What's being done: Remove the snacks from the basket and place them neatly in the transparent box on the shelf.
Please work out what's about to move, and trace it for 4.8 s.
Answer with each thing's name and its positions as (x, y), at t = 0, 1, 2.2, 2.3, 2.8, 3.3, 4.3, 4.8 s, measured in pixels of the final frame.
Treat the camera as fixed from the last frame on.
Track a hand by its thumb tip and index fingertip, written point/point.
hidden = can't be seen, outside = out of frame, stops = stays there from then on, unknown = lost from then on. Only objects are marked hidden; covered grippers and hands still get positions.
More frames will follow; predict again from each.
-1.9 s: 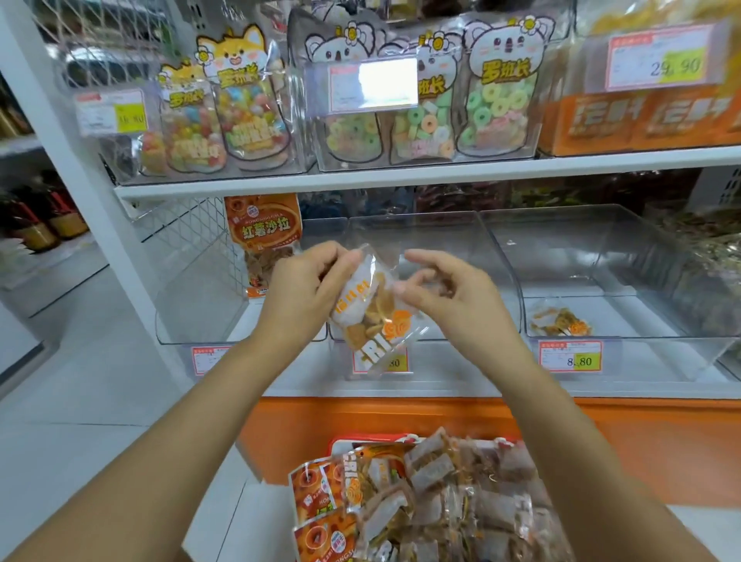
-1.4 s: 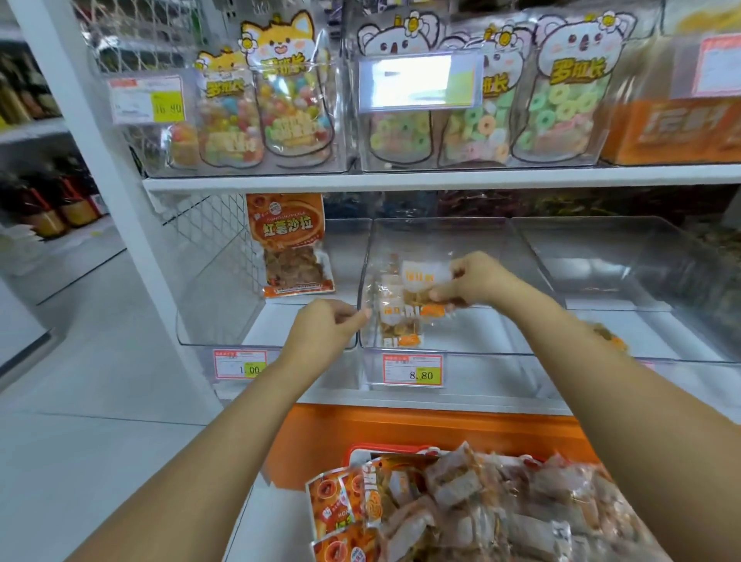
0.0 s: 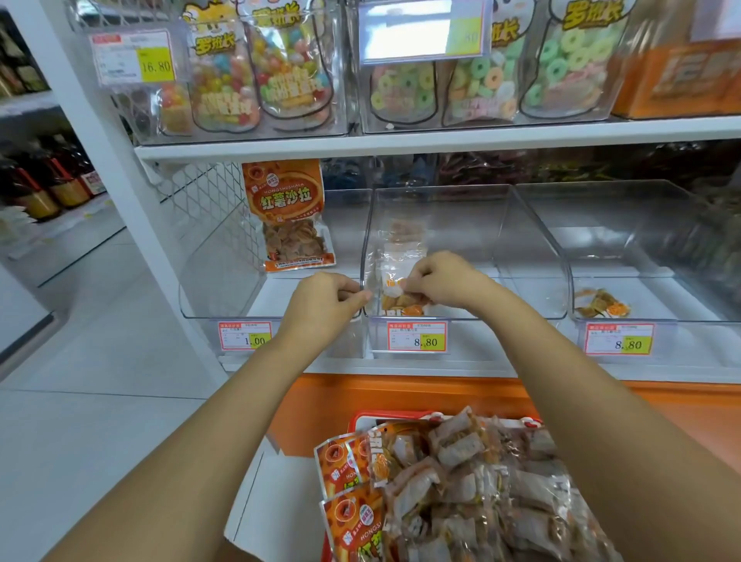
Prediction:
clear snack packet with orange print: (399, 450) (413, 447) (489, 372) (480, 355) (434, 236) (405, 293) stops
left hand: (367, 287)/(363, 291) (383, 449)/(376, 455) (453, 389)/(439, 386) (442, 371)/(434, 369) (376, 276)/(349, 254) (364, 303)/(361, 280) (417, 476)/(436, 474) (407, 459)/(397, 455)
right hand: (400, 282)/(410, 298) (453, 460)/(460, 426) (538, 301)/(557, 361) (513, 275)/(550, 330) (441, 251)/(456, 249) (410, 301)/(422, 286) (491, 448)/(447, 419) (470, 430)/(455, 425)

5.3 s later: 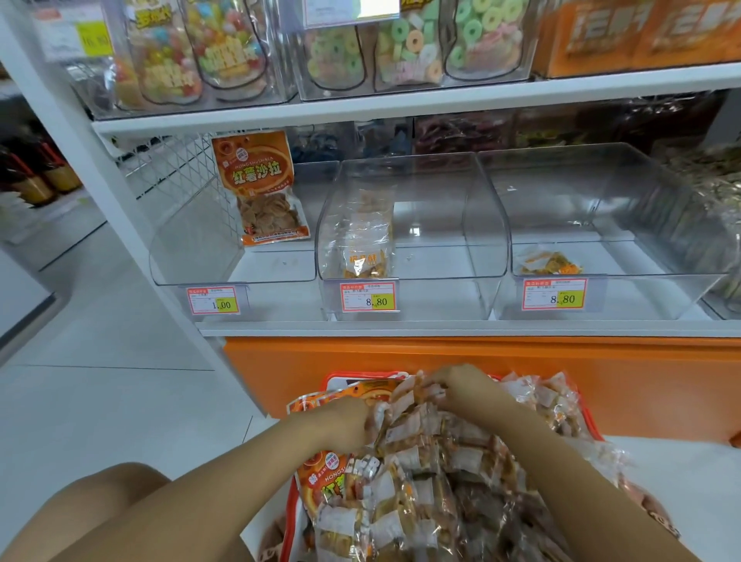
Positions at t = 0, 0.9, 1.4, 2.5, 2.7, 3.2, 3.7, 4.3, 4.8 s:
clear snack packet with orange print: (404, 400) (443, 358) (446, 283) (360, 269) (359, 269) (366, 270) stops
clear snack packet with orange print: hidden hidden hidden (368, 420) (368, 420) (368, 420) (385, 421) (389, 408) (420, 358)
left hand: (364, 431)/(357, 442) (403, 337)/(412, 358) (408, 232)/(399, 271) (302, 257)/(303, 275) (302, 257)/(307, 277) (359, 317)/(348, 344) (383, 425)/(358, 446) (364, 418)/(373, 422) (409, 323)/(423, 333)
right hand: (434, 398)/(415, 384) (467, 296)/(485, 335) (511, 230)/(504, 281) (365, 286)/(369, 280) (363, 282)/(371, 278) (380, 315)/(406, 339) (420, 430)/(412, 411) (417, 405)/(421, 366) (423, 312)/(446, 342)

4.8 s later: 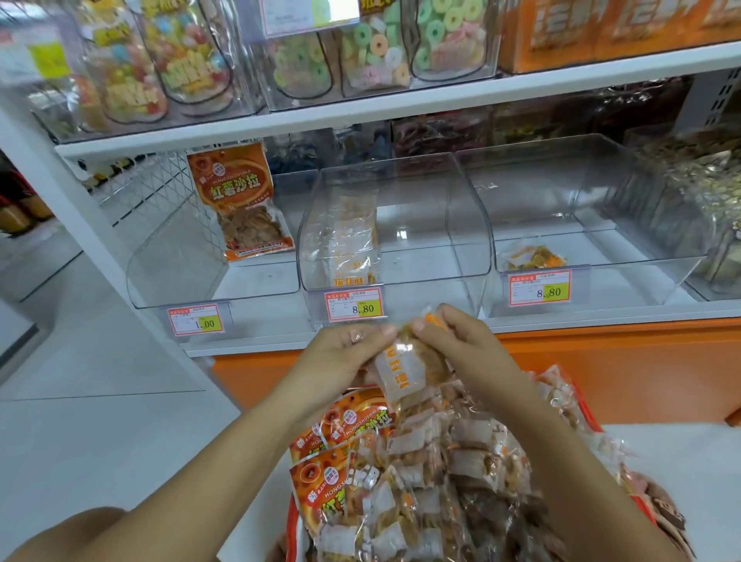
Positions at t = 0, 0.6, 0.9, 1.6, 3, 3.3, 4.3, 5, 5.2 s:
clear snack packet with orange print: (409, 363) (447, 314) (354, 257) (386, 240) (359, 280) (351, 274) stops
clear snack packet with orange print: hidden hidden hidden hidden hidden hidden (388, 342) (378, 288) (348, 280)
left hand: (395, 329)/(411, 337) (395, 256)/(401, 310) (334, 187)/(338, 237) (359, 271)/(347, 250) (344, 256)/(338, 270) (341, 297)/(338, 294) (399, 312)/(394, 319) (353, 230)/(336, 284) (302, 196)/(295, 258)
right hand: (408, 316)/(435, 345) (514, 261)/(502, 316) (374, 228)/(383, 244) (392, 248)/(389, 231) (363, 284)/(381, 298) (361, 305)/(396, 314) (419, 294)/(373, 330) (418, 220)/(429, 273) (397, 226)/(400, 277)

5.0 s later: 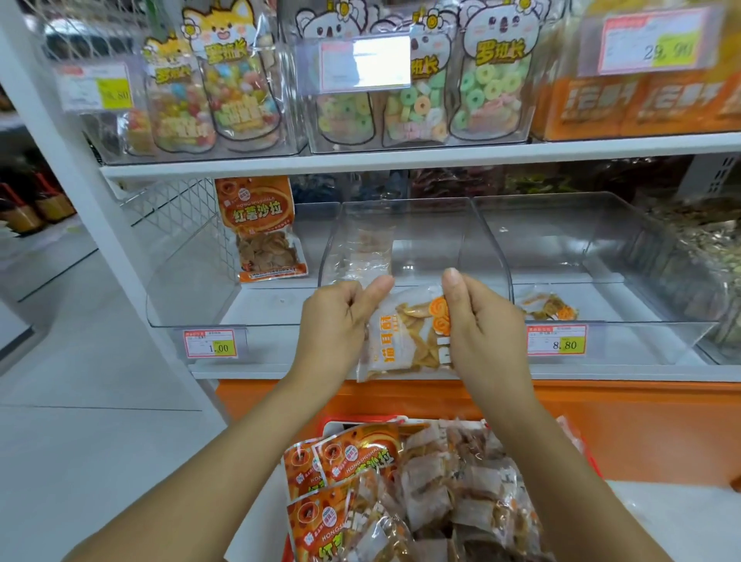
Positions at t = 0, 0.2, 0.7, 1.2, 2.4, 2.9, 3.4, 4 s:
clear snack packet with orange print: (408, 334) (377, 323) (369, 301) (415, 245) (407, 247) stops
clear snack packet with orange print: hidden hidden hidden hidden hidden (419, 466) (422, 487) (464, 375)
left hand: (386, 275)/(361, 323) (337, 237)/(323, 294) (344, 232)/(336, 273) (325, 266)/(327, 280) (326, 266)/(325, 279) (387, 335)/(372, 349) (392, 362)/(386, 372) (440, 386)/(438, 397)
right hand: (450, 270)/(457, 323) (427, 272)/(427, 323) (374, 312)/(391, 306) (410, 242)/(428, 246) (400, 281)/(423, 287) (431, 438)/(423, 431) (437, 510)/(413, 459) (482, 314)/(515, 355)

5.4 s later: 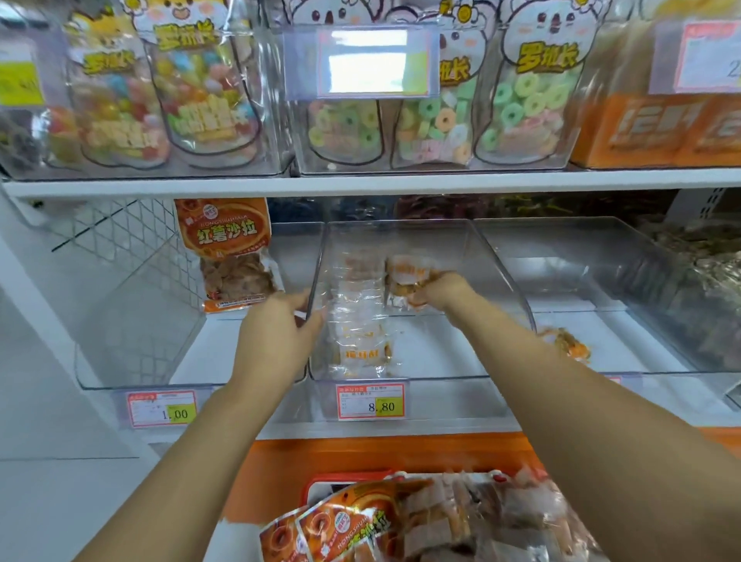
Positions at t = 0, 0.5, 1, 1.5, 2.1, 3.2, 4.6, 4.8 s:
clear snack packet with orange print: hidden hidden hidden (437, 535) (419, 536) (487, 438) (404, 289) (406, 289)
left hand: (323, 305)/(326, 297) (321, 304)/(321, 283) (319, 311)/(319, 286) (382, 415)/(360, 430) (384, 443)/(377, 434) (454, 341)/(408, 391) (332, 324)/(302, 329) (331, 319)/(308, 333)
right hand: (410, 298)/(414, 288) (396, 275)/(426, 269) (427, 270)/(442, 264) (447, 433)/(444, 442) (432, 499)/(443, 505) (521, 401)/(511, 393) (412, 286)/(418, 294) (422, 277)/(438, 289)

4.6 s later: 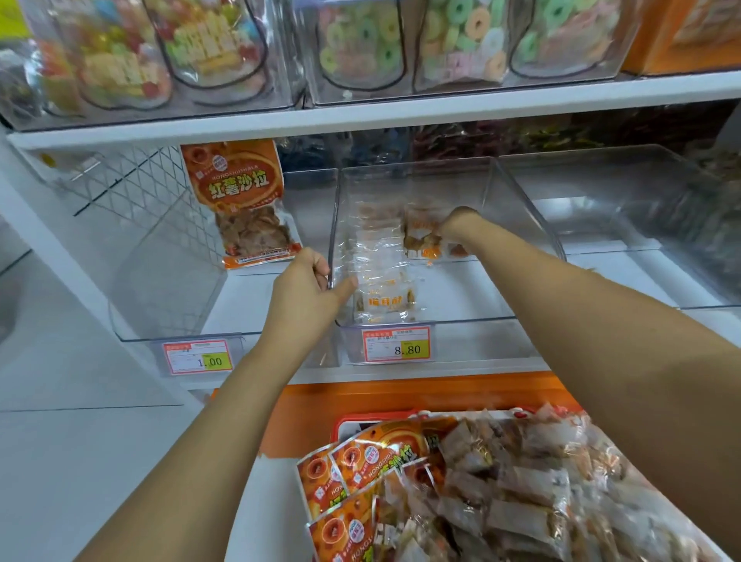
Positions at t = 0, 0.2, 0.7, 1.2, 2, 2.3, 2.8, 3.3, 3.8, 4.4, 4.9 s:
clear snack packet with orange print: hidden hidden (481, 465) (498, 475) (525, 368) (453, 354) (466, 224) (433, 237) (432, 251) stops
left hand: (355, 272)/(326, 278) (355, 267)/(332, 281) (420, 365)/(402, 375) (445, 375)/(426, 382) (470, 296)/(465, 336) (463, 273)/(440, 306) (345, 265)/(326, 264) (333, 272)/(330, 265) (341, 264)/(324, 246) (401, 356)/(383, 374) (399, 360)/(383, 372)
right hand: (434, 232)/(440, 241) (446, 222)/(463, 233) (499, 482)/(504, 448) (522, 486)/(500, 462) (597, 311)/(603, 381) (507, 361)/(479, 325) (462, 225)/(479, 229) (436, 240)/(458, 232) (448, 237)/(449, 242) (509, 450)/(478, 432) (489, 436)/(479, 431)

